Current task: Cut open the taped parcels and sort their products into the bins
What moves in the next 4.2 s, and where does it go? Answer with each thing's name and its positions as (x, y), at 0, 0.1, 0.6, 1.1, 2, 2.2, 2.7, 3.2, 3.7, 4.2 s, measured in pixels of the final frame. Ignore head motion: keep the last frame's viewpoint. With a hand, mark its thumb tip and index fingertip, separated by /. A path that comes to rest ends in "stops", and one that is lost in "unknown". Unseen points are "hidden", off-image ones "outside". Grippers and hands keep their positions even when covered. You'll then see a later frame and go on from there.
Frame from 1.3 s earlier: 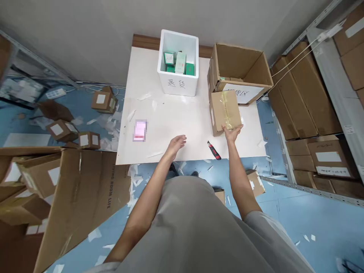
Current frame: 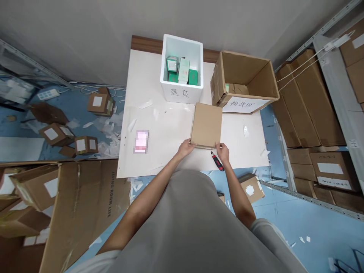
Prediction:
taped brown cardboard parcel: (206, 126) (201, 128) (180, 139) (184, 145) (184, 150) (185, 149) (183, 147) (183, 145) (185, 148) (198, 145)
left hand: (195, 144)/(193, 140) (188, 144)/(185, 139) (171, 166)/(170, 161) (161, 158)/(159, 157) (166, 169)/(166, 161) (164, 163)/(165, 158) (161, 164)/(163, 162) (158, 157)/(158, 154) (160, 155)/(161, 151) (195, 160)/(199, 151)
right hand: (215, 141)/(215, 147) (204, 148)/(206, 152) (203, 134)/(202, 130) (208, 151)/(207, 148) (204, 161)/(203, 158) (206, 155)/(204, 152) (206, 159)/(205, 158) (207, 152)/(207, 149) (208, 149)/(209, 146) (224, 146)/(222, 146)

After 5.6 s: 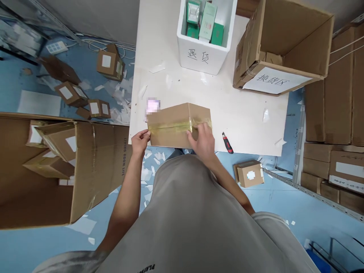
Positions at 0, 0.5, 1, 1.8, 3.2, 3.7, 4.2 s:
taped brown cardboard parcel: (179, 126) (197, 130) (197, 135) (198, 127) (192, 125) (197, 127) (199, 125)
red and black utility knife: (227, 143) hidden hidden (230, 137) (175, 124) (210, 125) (214, 123)
left hand: (151, 131)/(149, 131) (177, 134)/(172, 131) (175, 142)/(171, 138) (176, 128)/(174, 123) (176, 131)/(177, 123) (175, 129)/(175, 122) (177, 124)/(173, 121)
right hand: (187, 131)/(191, 129) (221, 132)/(222, 132) (220, 142)/(223, 141) (230, 134)/(229, 133) (180, 128)/(184, 126) (215, 126)/(211, 127) (222, 126)/(218, 129)

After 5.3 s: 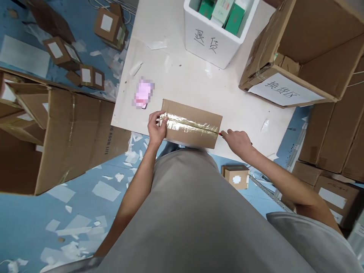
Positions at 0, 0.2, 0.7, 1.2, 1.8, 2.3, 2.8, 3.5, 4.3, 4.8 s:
taped brown cardboard parcel: (191, 124) (191, 124) (179, 122) (196, 127) (187, 124) (187, 122) (185, 122) (186, 123) (187, 126) (189, 125)
red and black utility knife: (221, 134) (223, 134) (227, 133) (230, 123) (213, 115) (169, 129) (167, 132) (168, 148) (217, 139) (214, 140)
left hand: (168, 117)/(165, 113) (169, 116)/(165, 113) (155, 113)/(149, 110) (170, 116)/(165, 115) (171, 110)/(172, 103) (173, 111)/(173, 103) (171, 110)/(175, 104) (169, 108)/(172, 103) (207, 130)/(213, 124) (205, 130)/(212, 124)
right hand: (226, 136)/(223, 134) (226, 136)/(225, 134) (225, 131)/(221, 130) (226, 122)/(226, 118) (210, 115)/(218, 112) (165, 132)/(172, 120) (164, 135)/(171, 124) (167, 155)/(173, 144) (215, 141)/(213, 137) (214, 143)/(214, 134)

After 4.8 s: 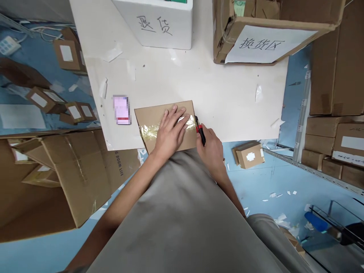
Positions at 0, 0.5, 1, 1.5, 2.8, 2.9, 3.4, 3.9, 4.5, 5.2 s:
red and black utility knife: (200, 131) (198, 132) (199, 142) (198, 131) (209, 121) (203, 118) (149, 133) (158, 130) (215, 121) (200, 121)
left hand: (186, 126)/(191, 116) (187, 126)/(191, 115) (187, 127)/(192, 115) (186, 126)/(192, 116) (144, 138)/(141, 123) (147, 138)/(139, 123) (146, 137)/(146, 127) (144, 136)/(145, 127) (146, 134)/(146, 127) (127, 136)/(125, 131)
right hand: (200, 135)/(198, 125) (198, 136)/(198, 125) (199, 148)/(202, 134) (198, 138)/(200, 125) (207, 121)/(207, 122) (199, 119)/(201, 115) (148, 136)/(153, 131) (161, 129)/(163, 128) (219, 122)/(216, 120) (199, 120)/(197, 123)

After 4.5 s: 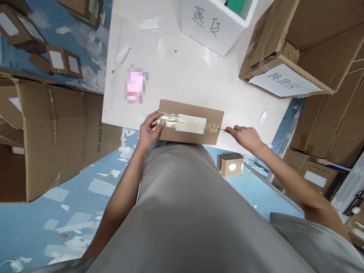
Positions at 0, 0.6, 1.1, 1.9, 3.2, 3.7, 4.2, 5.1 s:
taped brown cardboard parcel: (190, 123) (176, 123) (201, 121) (195, 122) (194, 122) (197, 119) (197, 118) (199, 123)
red and black utility knife: (227, 130) (225, 127) (236, 125) (129, 130) (182, 159) (250, 143) (275, 139) (256, 145)
left hand: (166, 122)/(163, 114) (142, 117)/(137, 111) unknown
right hand: (232, 132)/(228, 129) (213, 124)/(208, 126) (229, 121)/(229, 112) (176, 137)/(179, 123) (194, 160)/(197, 147) (226, 138)/(227, 128) (225, 132)/(223, 120) (231, 128)/(236, 123)

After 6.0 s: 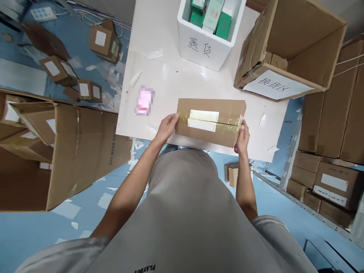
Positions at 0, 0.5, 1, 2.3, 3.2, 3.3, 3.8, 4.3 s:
taped brown cardboard parcel: (210, 122) (192, 122) (193, 118) (192, 119) (193, 120) (195, 121) (200, 121) (200, 121)
green and pink product box: hidden hidden (195, 127) (195, 127) (207, 119) (204, 111) (187, 96) (180, 90)
left hand: (178, 113)/(180, 117) (166, 116)/(162, 115) (168, 125)/(167, 126) (171, 123)/(172, 112) (197, 130)/(197, 117) (199, 124)/(196, 111) (193, 99)/(183, 95) (179, 97)/(183, 89)
right hand: (241, 126)/(238, 120) (220, 126)/(218, 120) (210, 127)/(214, 116) (230, 128)/(232, 118) (225, 127)/(224, 119) (219, 127)/(221, 117) (189, 124)/(196, 105) (195, 115)/(191, 115)

